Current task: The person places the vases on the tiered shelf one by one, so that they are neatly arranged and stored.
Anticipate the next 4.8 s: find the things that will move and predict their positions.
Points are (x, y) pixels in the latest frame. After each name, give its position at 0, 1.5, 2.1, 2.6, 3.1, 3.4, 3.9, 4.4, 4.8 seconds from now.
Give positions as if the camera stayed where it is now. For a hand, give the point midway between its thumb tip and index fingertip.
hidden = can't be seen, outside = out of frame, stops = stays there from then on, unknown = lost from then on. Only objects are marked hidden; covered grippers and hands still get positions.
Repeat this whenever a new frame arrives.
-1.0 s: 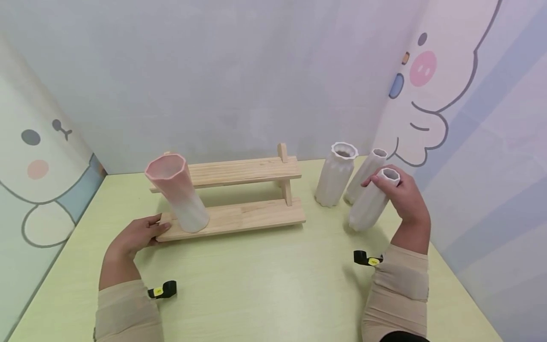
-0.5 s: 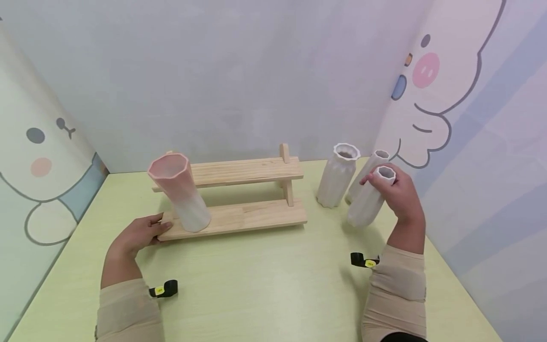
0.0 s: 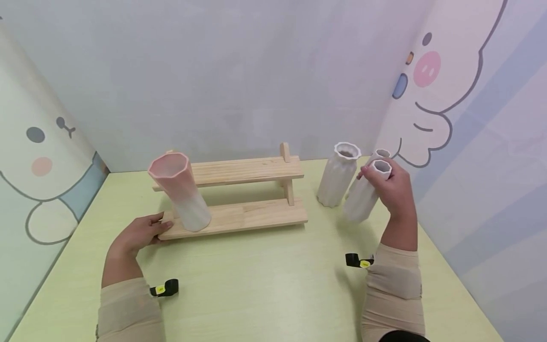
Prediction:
slim tapered white vase: (365, 194) (349, 191) (340, 190) (335, 190) (328, 189) (324, 190) (323, 190) (320, 190) (317, 191)
right hand: (369, 168) (353, 165) (342, 165) (336, 162) (328, 164) (325, 164) (324, 165) (321, 165) (317, 165)

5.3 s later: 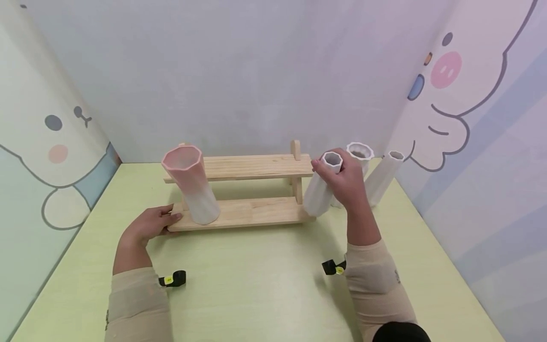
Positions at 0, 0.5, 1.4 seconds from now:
slim tapered white vase: (321, 186) (317, 186) (304, 185)
right hand: (320, 162) (314, 162) (299, 161)

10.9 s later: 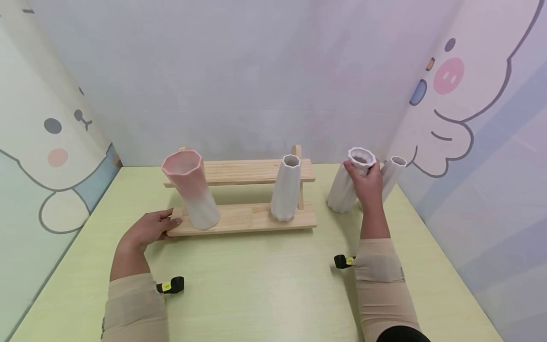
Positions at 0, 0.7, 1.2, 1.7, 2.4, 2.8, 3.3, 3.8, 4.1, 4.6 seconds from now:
wide ribbed white vase: (346, 182) (346, 182) (346, 181) (346, 180) (341, 181) (340, 182) (338, 184) (334, 187) (330, 189) (322, 191)
right hand: (359, 157) (359, 157) (361, 155) (362, 152) (358, 152) (358, 152) (356, 153) (350, 155) (344, 158) (337, 162)

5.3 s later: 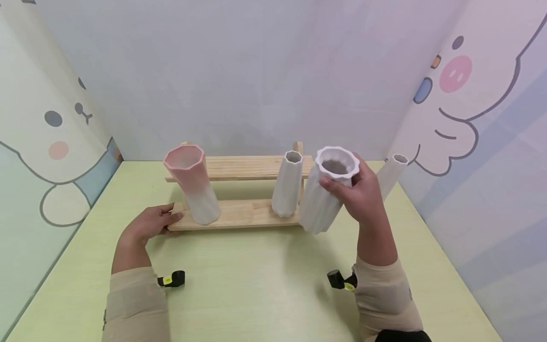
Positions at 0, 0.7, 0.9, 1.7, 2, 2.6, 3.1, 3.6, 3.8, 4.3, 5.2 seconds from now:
wide ribbed white vase: (324, 193) (312, 202) (306, 205) (289, 211) (285, 212) (277, 213) (272, 214) (270, 210) (267, 207) (264, 202) (256, 193)
right hand: (329, 168) (312, 180) (306, 183) (285, 191) (280, 194) (272, 197) (267, 196) (262, 191) (260, 188) (255, 180) (247, 170)

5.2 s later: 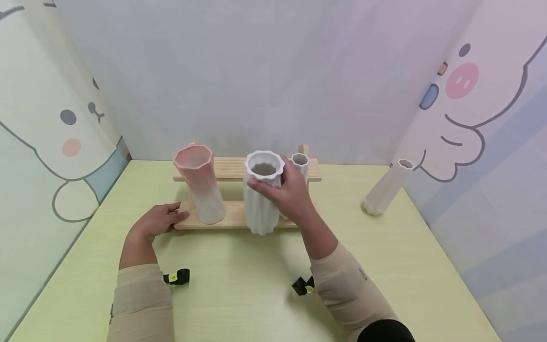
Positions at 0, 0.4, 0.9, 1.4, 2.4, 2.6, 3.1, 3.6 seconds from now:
wide ribbed white vase: (262, 194) (258, 190) (256, 187) (252, 184) (246, 176) (246, 173) (244, 167) (244, 159)
right hand: (254, 171) (250, 167) (248, 162) (244, 160) (238, 147) (238, 144) (236, 137) (235, 127)

